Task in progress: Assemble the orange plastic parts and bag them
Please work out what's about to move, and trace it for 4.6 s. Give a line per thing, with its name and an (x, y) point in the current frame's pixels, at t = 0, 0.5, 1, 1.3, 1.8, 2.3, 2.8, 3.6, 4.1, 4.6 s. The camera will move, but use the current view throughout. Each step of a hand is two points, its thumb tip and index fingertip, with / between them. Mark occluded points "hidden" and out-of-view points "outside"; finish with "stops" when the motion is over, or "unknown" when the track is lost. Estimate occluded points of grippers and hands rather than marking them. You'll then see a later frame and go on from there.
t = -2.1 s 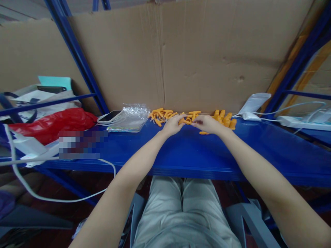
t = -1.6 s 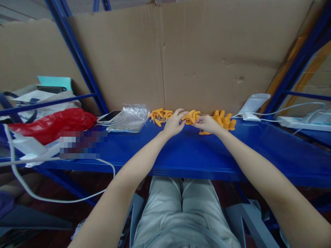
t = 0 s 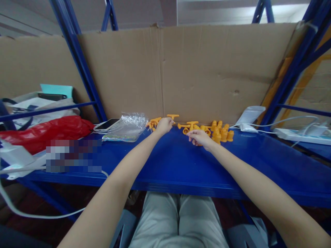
orange T-handle corkscrew: (192, 124) (192, 124) (192, 124) (192, 124) (192, 124) (186, 115) (198, 116) (178, 133) stops
orange flanged plastic sleeve: hidden hidden hidden hidden hidden (180, 131) (192, 133) (191, 134) (193, 134) (194, 131)
left hand: (172, 121)/(172, 126) (170, 128)/(169, 130) (178, 131)/(182, 127) (182, 133)/(184, 129) (179, 124)/(181, 124) (184, 117)/(188, 115) (191, 119)/(196, 118) (178, 134)/(181, 130) (180, 134)/(184, 130) (182, 135)/(182, 132)
right hand: (187, 134)/(188, 136) (187, 136)/(187, 138) (187, 143)/(184, 145) (186, 144)/(184, 146) (186, 144)/(183, 146) (186, 142)/(183, 142) (189, 128)/(189, 125) (188, 136)/(188, 132) (193, 134)/(191, 132) (197, 130)/(193, 128)

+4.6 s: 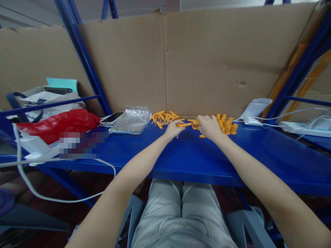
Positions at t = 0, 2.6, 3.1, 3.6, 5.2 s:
orange T-handle corkscrew: (182, 125) (182, 124) (182, 124) (182, 124) (193, 114)
orange flanged plastic sleeve: (198, 123) (241, 134) (239, 133) stops
right hand: (200, 123)/(197, 121) (238, 129)/(241, 127) (237, 128)/(237, 129) (231, 118)/(238, 113) (193, 124)/(196, 122)

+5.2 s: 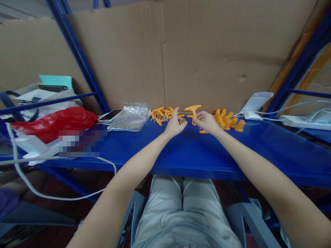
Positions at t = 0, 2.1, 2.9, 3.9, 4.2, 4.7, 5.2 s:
orange T-handle corkscrew: (193, 110) hidden (173, 111) hidden hidden hidden hidden
orange T-handle corkscrew: hidden hidden (183, 116) (189, 108) (184, 112) (181, 115) (178, 113)
orange flanged plastic sleeve: hidden (183, 120) (186, 119) (197, 119) (192, 119) (196, 120) (197, 113)
right hand: (192, 119)/(196, 118) (187, 124)/(187, 125) (185, 126)/(186, 127) (189, 119)/(193, 122) (187, 124)/(190, 126) (193, 123)/(194, 121) (194, 115)/(195, 113)

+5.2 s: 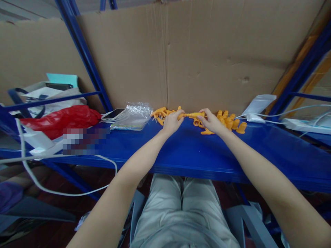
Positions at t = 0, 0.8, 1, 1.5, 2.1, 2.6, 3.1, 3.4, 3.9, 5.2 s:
orange T-handle corkscrew: (180, 114) (183, 120) (181, 117) (181, 118) (181, 118) (181, 118) (181, 117) (181, 117) (180, 114) (186, 107)
orange flanged plastic sleeve: (199, 114) (198, 121) (196, 117) (191, 111) (206, 110) (229, 113) (244, 125) stops
left hand: (182, 117)/(184, 114) (184, 121)/(186, 118) (183, 119)/(184, 116) (183, 120)/(182, 121) (181, 122)/(181, 123) (182, 122)/(181, 123) (182, 120)/(181, 122) (182, 120)/(181, 122) (180, 117)/(180, 118) (173, 117)/(178, 104)
right hand: (196, 116)/(197, 115) (195, 123)/(193, 120) (195, 119)/(194, 118) (192, 110)/(187, 113) (205, 112)/(206, 109) (226, 116)/(231, 115) (239, 126)/(243, 130) (239, 132)/(241, 133) (239, 127)/(240, 125) (185, 114)/(187, 117)

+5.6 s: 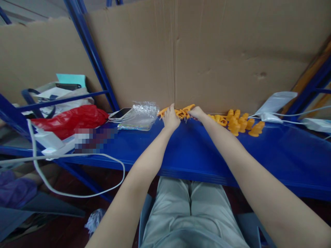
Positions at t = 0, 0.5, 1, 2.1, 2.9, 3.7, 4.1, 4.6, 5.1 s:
orange T-handle corkscrew: (189, 108) (181, 110) hidden hidden hidden hidden hidden hidden hidden
orange T-handle corkscrew: hidden hidden hidden hidden (206, 105) (189, 113) (190, 114) (192, 112) (196, 116)
orange flanged plastic sleeve: hidden hidden hidden hidden (203, 104) (208, 117) (208, 120) stops
left hand: (175, 116)/(175, 103) (173, 118)/(171, 107) (173, 119)/(169, 109) (175, 119)/(173, 109) (202, 122)/(202, 119) (189, 117)/(194, 112) (189, 118)/(194, 112) (192, 118)/(196, 113) (199, 121)/(202, 118)
right hand: (187, 112)/(187, 115) (181, 112)/(180, 111) unknown

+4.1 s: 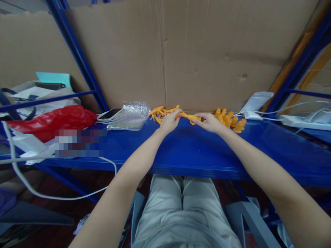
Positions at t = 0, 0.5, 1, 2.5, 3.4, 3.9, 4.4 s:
orange T-handle corkscrew: (179, 113) (181, 112) (185, 116) (178, 120) stops
orange flanged plastic sleeve: (195, 118) (198, 120) (197, 119) (211, 115) (218, 123) (219, 122) (219, 119)
left hand: (178, 117)/(183, 112) (181, 118)/(185, 113) (187, 120)/(191, 117) (177, 122)/(178, 118) stops
right hand: (191, 120)/(189, 118) (194, 123)/(193, 120) (198, 120)/(197, 119) (205, 115)/(208, 115) (209, 126)/(213, 122) (212, 125)/(216, 125) (212, 122)/(216, 120)

